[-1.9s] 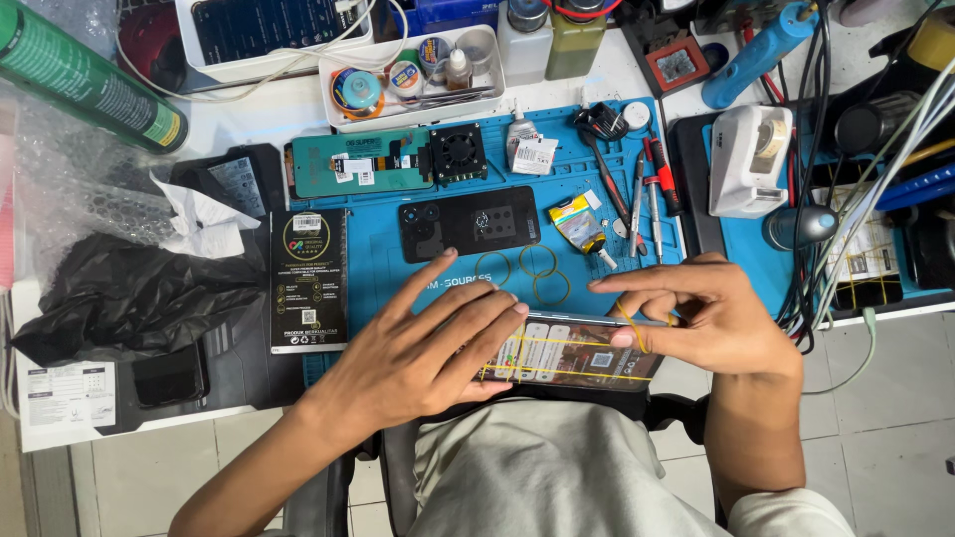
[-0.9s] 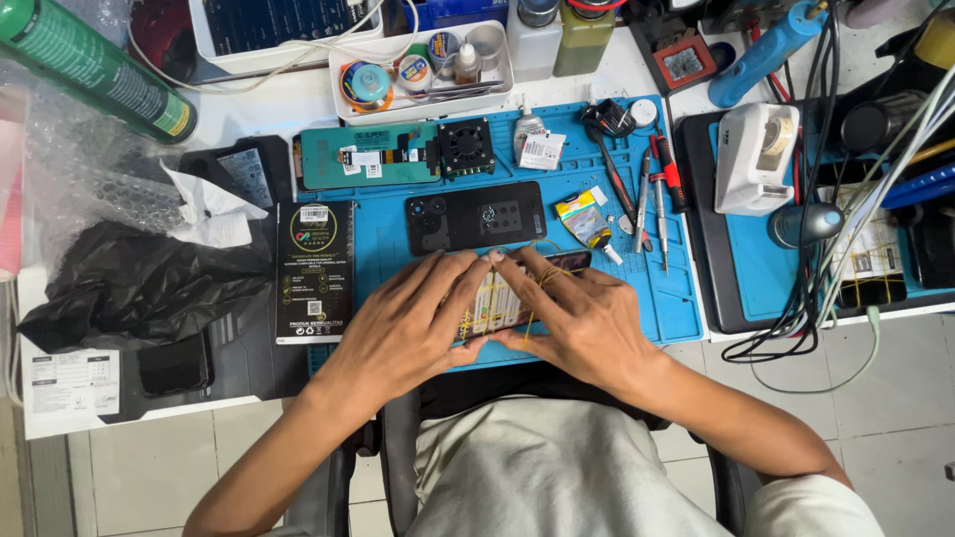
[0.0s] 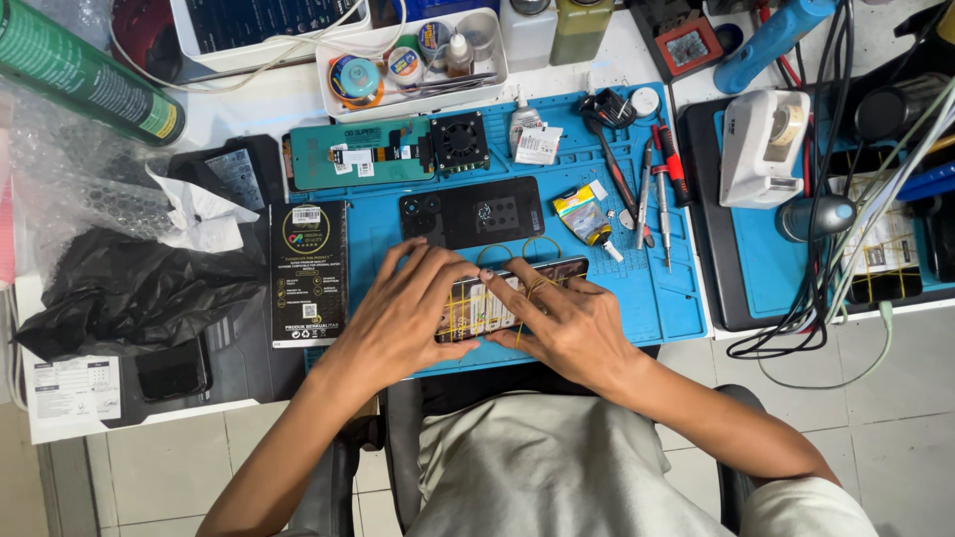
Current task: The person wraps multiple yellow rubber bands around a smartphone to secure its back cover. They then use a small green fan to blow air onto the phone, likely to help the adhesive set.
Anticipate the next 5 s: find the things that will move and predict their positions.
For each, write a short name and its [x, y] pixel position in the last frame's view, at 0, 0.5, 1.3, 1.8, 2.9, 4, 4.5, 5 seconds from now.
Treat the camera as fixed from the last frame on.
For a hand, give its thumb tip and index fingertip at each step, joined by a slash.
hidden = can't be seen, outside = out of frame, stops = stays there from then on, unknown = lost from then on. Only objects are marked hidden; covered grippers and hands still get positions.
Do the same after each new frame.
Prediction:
smartphone wrapped in rubber bands: [507, 301] [510, 300] [515, 298] [517, 297] [523, 293] [531, 296] [534, 297] [539, 296]
yellow rubber band: [531, 301] [539, 298] [542, 300] [544, 299] [549, 293] [550, 289] [562, 284] [565, 286]
left hand: [472, 349]/[469, 268] [489, 347]/[486, 269] [486, 310]/[486, 274] [489, 310]/[492, 270] [489, 343]/[486, 256] [495, 350]/[494, 259] [496, 349]/[494, 263] [496, 348]/[481, 265]
right hand: [493, 337]/[490, 276] [497, 333]/[509, 270] [496, 335]/[510, 267] [497, 333]/[516, 267] [511, 336]/[527, 255] [513, 345]/[514, 259] [530, 344]/[533, 260] [533, 338]/[537, 261]

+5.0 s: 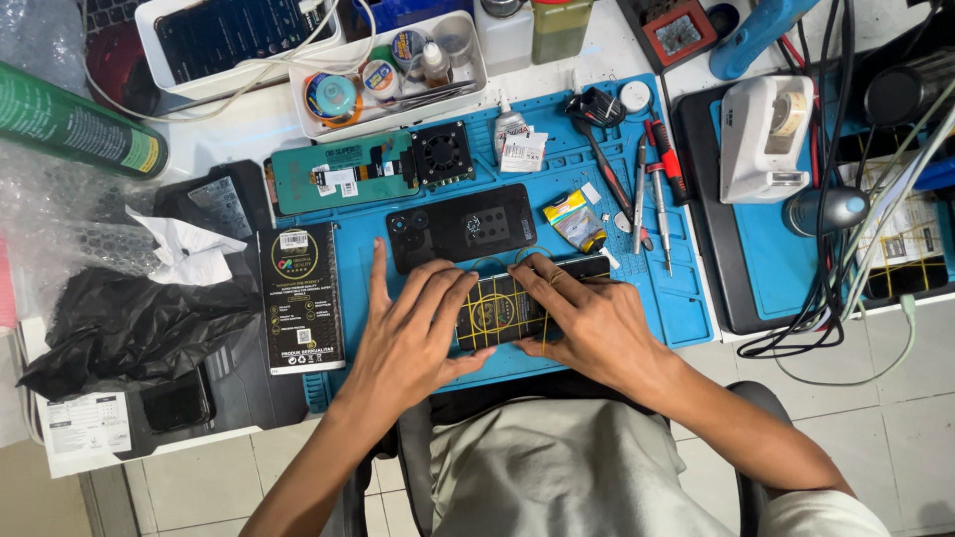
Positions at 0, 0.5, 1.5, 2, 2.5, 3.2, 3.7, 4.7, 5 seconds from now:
smartphone wrapped in rubber bands: [525, 303] [528, 302] [529, 299] [525, 304] [527, 324] [514, 326] [511, 342] [430, 277] [524, 312]
yellow rubber band: [551, 291] [551, 292] [555, 291] [572, 288] [579, 318] [541, 295] [546, 292] [561, 285] [595, 277]
left hand: [485, 358]/[463, 276] [505, 354]/[481, 273] [485, 352]/[477, 273] [486, 355]/[478, 269] [499, 275]/[553, 334] [501, 306]/[535, 269] [512, 322]/[540, 310] [366, 322]/[503, 261] [446, 393]/[499, 243]
right hand: [522, 345]/[520, 268] [523, 344]/[520, 270] [523, 342]/[522, 266] [546, 343]/[540, 245] [583, 340]/[531, 293] [560, 350]/[512, 240] [533, 371]/[444, 239] [651, 282]/[719, 83] [569, 342]/[694, 103]

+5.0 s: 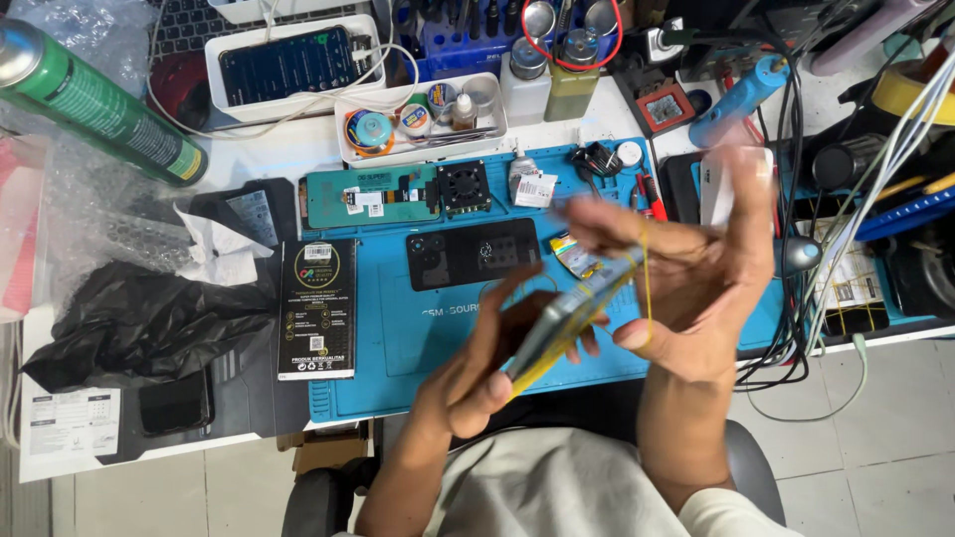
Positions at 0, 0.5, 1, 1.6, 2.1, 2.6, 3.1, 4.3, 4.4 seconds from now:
smartphone wrapped in rubber bands: [570, 316] [592, 347] [549, 357] [540, 348] [543, 359] [522, 362] stops
yellow rubber band: [646, 276] [614, 325] [566, 342] [528, 340] [530, 361] hidden hidden hidden hidden
left hand: [505, 380]/[544, 260] [535, 389]/[568, 349] [517, 364]/[542, 375] [511, 327]/[513, 376] [525, 345]/[549, 376] [502, 332]/[555, 326] [515, 327]/[549, 343] [511, 321]/[556, 323] [509, 323]/[554, 316]
right hand: [624, 329]/[726, 147] [600, 356]/[585, 313] [578, 337]/[573, 331] [541, 352]/[518, 314] [563, 371]/[536, 344] [565, 379]/[522, 335] [548, 403]/[534, 325] [547, 367]/[535, 314] [550, 361]/[529, 308]

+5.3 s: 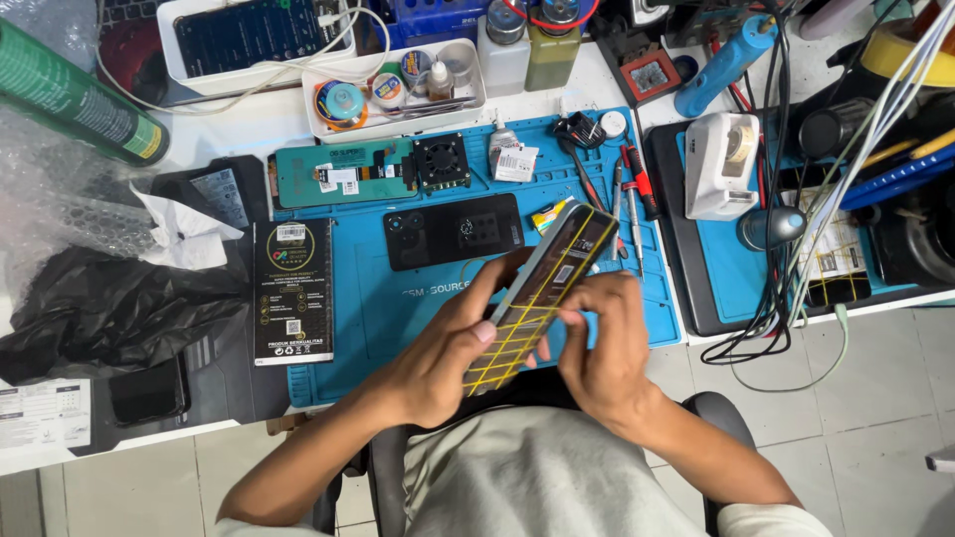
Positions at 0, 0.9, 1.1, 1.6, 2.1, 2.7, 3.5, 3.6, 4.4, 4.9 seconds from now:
smartphone wrapped in rubber bands: [537, 298] [526, 280] [526, 276] [542, 286] [545, 287] [541, 284] [546, 285] [532, 288] [326, 272] [402, 274]
yellow rubber band: [531, 310] [527, 278] [528, 278] [540, 292] [543, 294] [537, 297] [541, 299] [529, 302] [332, 287] [404, 285]
yellow rubber band: [517, 266] [517, 266] [517, 266] [517, 266] [517, 266] [517, 266] [517, 266] [517, 266] [517, 266] [565, 238]
left hand: [489, 327]/[534, 258] [470, 283]/[541, 278] [463, 298]/[528, 258] [468, 315]/[537, 276] [470, 323]/[533, 297] [463, 314]/[519, 296] [485, 282]/[542, 270] [463, 286]/[546, 271] [275, 290]/[335, 232] [330, 267]/[426, 233]
right hand: [570, 302]/[573, 301] [573, 327]/[569, 291] [563, 358]/[566, 298] [565, 368]/[583, 303] [564, 378]/[591, 312] [554, 367]/[597, 288] [599, 350]/[604, 300] [650, 312]/[644, 263] [539, 245]/[539, 237] [534, 287]/[520, 268]

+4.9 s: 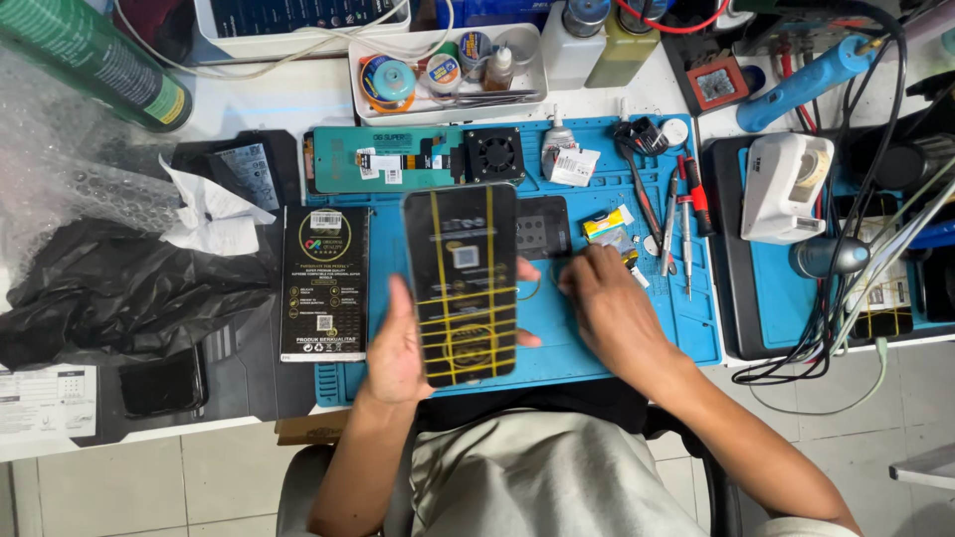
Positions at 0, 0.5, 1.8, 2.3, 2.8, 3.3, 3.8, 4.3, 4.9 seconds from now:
smartphone wrapped in rubber bands: [464, 283] [580, 334] [587, 336] [590, 336] [589, 333] [588, 332] [586, 330] [573, 342] [547, 353]
yellow rubber band: [644, 259] [776, 230] [676, 281] [680, 279] [686, 276] [684, 276] [681, 275] [672, 289] [634, 314]
left hand: [390, 272]/[493, 242] [559, 304]/[594, 254] [567, 320]/[599, 276] [570, 327]/[597, 281] [556, 328]/[599, 287] [559, 317]/[595, 280] [565, 323]/[593, 266] [577, 312]/[600, 353] [577, 326]/[577, 366]
right hand: [581, 298]/[570, 278] [780, 244]/[816, 151] [668, 296]/[646, 240] [672, 297]/[654, 232] [673, 289]/[660, 229] [671, 288]/[661, 235] [669, 288]/[654, 227] [664, 329]/[643, 211] [596, 358]/[530, 220]

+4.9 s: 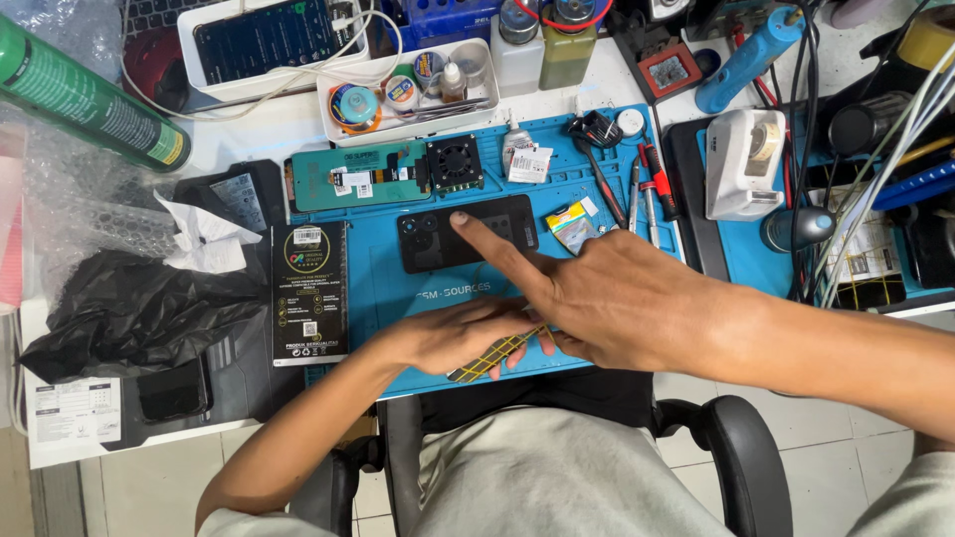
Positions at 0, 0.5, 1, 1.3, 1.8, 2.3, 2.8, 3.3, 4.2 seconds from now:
smartphone wrapped in rubber bands: [510, 343] [512, 340] [476, 277] [518, 276] [568, 320] [565, 313] [526, 342] [538, 334] [508, 328]
yellow rubber band: [564, 293] [536, 314] [553, 309] [603, 271] [625, 281] [584, 294] [567, 306] [552, 317] hidden
left hand: [534, 314]/[543, 356] [539, 318]/[515, 357] [413, 267]/[541, 235] [454, 301]/[547, 270] [534, 343]/[584, 279] [548, 292]/[563, 298] [538, 318]/[543, 335] [539, 329]/[552, 342] [510, 280]/[557, 327]
right hand: [548, 342]/[470, 213] [548, 336]/[471, 197] [636, 310]/[612, 210] [697, 270]/[757, 118] [591, 311]/[594, 255] [590, 301]/[587, 294] [559, 314]/[548, 307] [552, 314]/[554, 307] [592, 305]/[516, 287]

